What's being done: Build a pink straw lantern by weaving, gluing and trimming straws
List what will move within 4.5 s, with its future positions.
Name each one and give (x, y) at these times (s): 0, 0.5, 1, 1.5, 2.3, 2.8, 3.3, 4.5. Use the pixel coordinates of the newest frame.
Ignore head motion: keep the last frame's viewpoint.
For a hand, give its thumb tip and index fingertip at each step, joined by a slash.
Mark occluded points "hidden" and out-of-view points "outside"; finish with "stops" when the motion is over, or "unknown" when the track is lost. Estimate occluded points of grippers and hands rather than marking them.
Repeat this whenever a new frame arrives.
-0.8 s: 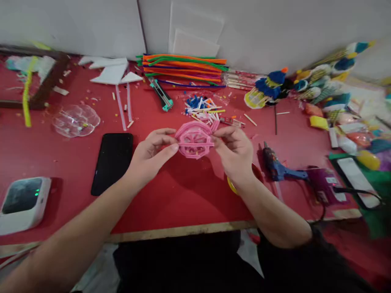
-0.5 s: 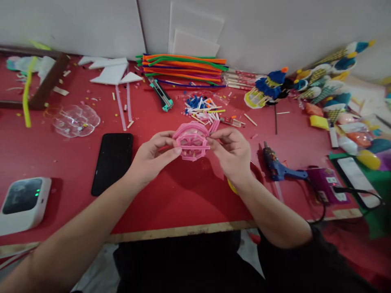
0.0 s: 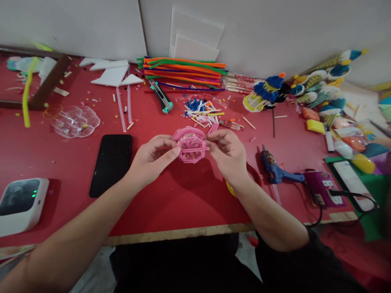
short pink straw piece: (194, 150) (193, 150) (192, 149) (191, 148) (190, 150) (191, 150) (190, 151) (190, 141)
left hand: (183, 151)/(178, 153) (181, 152)/(177, 152) (179, 152)/(178, 152) (178, 151)/(177, 151) (179, 150)/(176, 151) (180, 152)/(177, 152) (180, 153)/(177, 154) (178, 149)/(167, 144)
right hand: (203, 143)/(209, 140) (205, 143)/(206, 140) (208, 144)/(208, 151) (203, 146)/(206, 150) (202, 149)/(203, 151) (200, 148)/(201, 152) (198, 151)/(201, 152) (211, 135)/(212, 153)

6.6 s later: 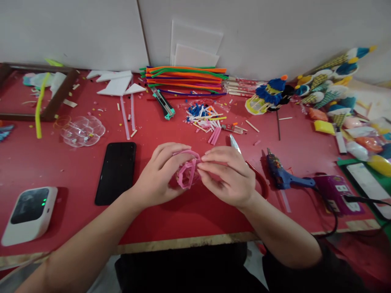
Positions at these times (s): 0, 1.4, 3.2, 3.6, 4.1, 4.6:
pink straw lantern frame: (186, 170) (189, 174) (183, 162) (177, 157) (181, 161) (176, 151)
short pink straw piece: (192, 173) (196, 178) (184, 159) (177, 153) (183, 158) (178, 151)
blue hot glue gun: (282, 176) (282, 176) hidden (325, 153) (241, 147) (227, 178)
left hand: (189, 180)/(196, 159) (194, 183)/(199, 165) (194, 178)/(184, 148) (189, 168)/(176, 140) (193, 178)/(182, 146) (186, 167)/(171, 137)

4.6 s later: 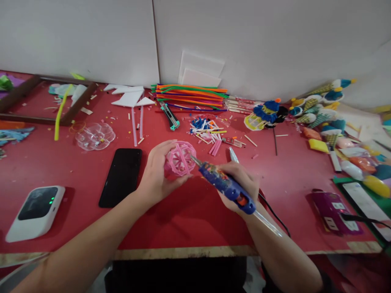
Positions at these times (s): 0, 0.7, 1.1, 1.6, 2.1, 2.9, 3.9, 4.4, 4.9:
blue hot glue gun: (227, 187) (220, 191) (221, 189) (221, 188) (222, 188) (239, 181) (234, 180) stops
right hand: (216, 182)/(215, 171) (216, 192)/(213, 185) (219, 192)/(217, 186) (218, 191)/(219, 187) (218, 190)/(218, 186) (229, 179)/(229, 178) (226, 179)/(229, 180) stops

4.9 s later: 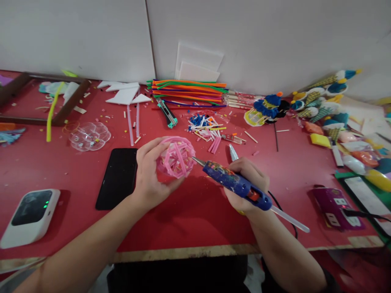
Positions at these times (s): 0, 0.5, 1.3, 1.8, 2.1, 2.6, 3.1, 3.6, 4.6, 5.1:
pink straw lantern frame: (177, 158) (176, 157) (175, 157) (177, 160) (179, 160) (186, 165) (189, 167) (190, 173) stops
short pink straw piece: (180, 158) (178, 157) (177, 157) (178, 161) (182, 160) (188, 160) (190, 162) (193, 167) stops
blue hot glue gun: (236, 184) (236, 184) (235, 184) (239, 184) (236, 192) (265, 166) (287, 184) stops
left hand: (186, 173)/(170, 144) (186, 173)/(168, 142) (184, 172)/(167, 142) (186, 177)/(169, 145) (187, 177)/(173, 146) (192, 181)/(182, 152) (194, 183)/(184, 150) (198, 198)/(187, 149) (191, 159)/(185, 157) (183, 159)/(180, 157)
right hand: (227, 181)/(229, 182) (228, 181)/(230, 182) (226, 181)/(226, 179) (229, 179)/(229, 180) (226, 189)/(224, 178) (264, 178)/(264, 161) (269, 158)/(261, 152) (213, 146)/(208, 146) (194, 158)/(187, 146) (213, 158)/(210, 158)

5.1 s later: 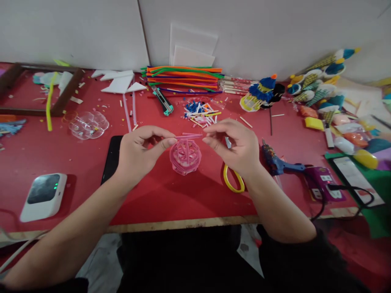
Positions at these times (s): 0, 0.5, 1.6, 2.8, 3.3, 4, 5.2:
short pink straw piece: (189, 138) (186, 146) (187, 148) stops
left hand: (176, 140)/(173, 139) (174, 147)/(171, 147) (153, 153)/(162, 140) (166, 166)/(172, 151) (167, 168)/(170, 152) stops
right hand: (204, 138)/(200, 137) (204, 146)/(201, 146) (203, 146)/(201, 149) (201, 149)/(201, 152) (201, 148)/(200, 151) (202, 149)/(200, 149) (202, 145)/(204, 151)

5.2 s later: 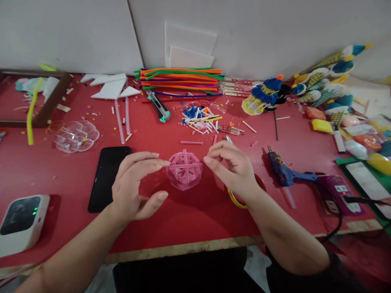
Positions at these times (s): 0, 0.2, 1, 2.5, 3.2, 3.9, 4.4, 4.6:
short pink straw piece: (186, 165) (186, 165) (186, 165) (186, 165) (186, 165) (181, 169) (181, 169) (183, 174)
short pink straw piece: (186, 165) (186, 166) (187, 166) (186, 166) (185, 166) (183, 172) (184, 169) (187, 174)
left hand: (167, 191)/(165, 168) (169, 192)/(170, 169) (167, 189)/(172, 175) (167, 188)/(172, 171) (161, 175)/(162, 157) (181, 182)/(171, 155) (185, 202)/(174, 154) (160, 185)/(170, 155)
right hand: (204, 159)/(206, 165) (201, 161)/(204, 168) (200, 163)/(202, 169) (200, 162)/(201, 169) (206, 154)/(204, 166) (203, 165)/(194, 150) (191, 181)/(183, 147) (194, 183)/(184, 147)

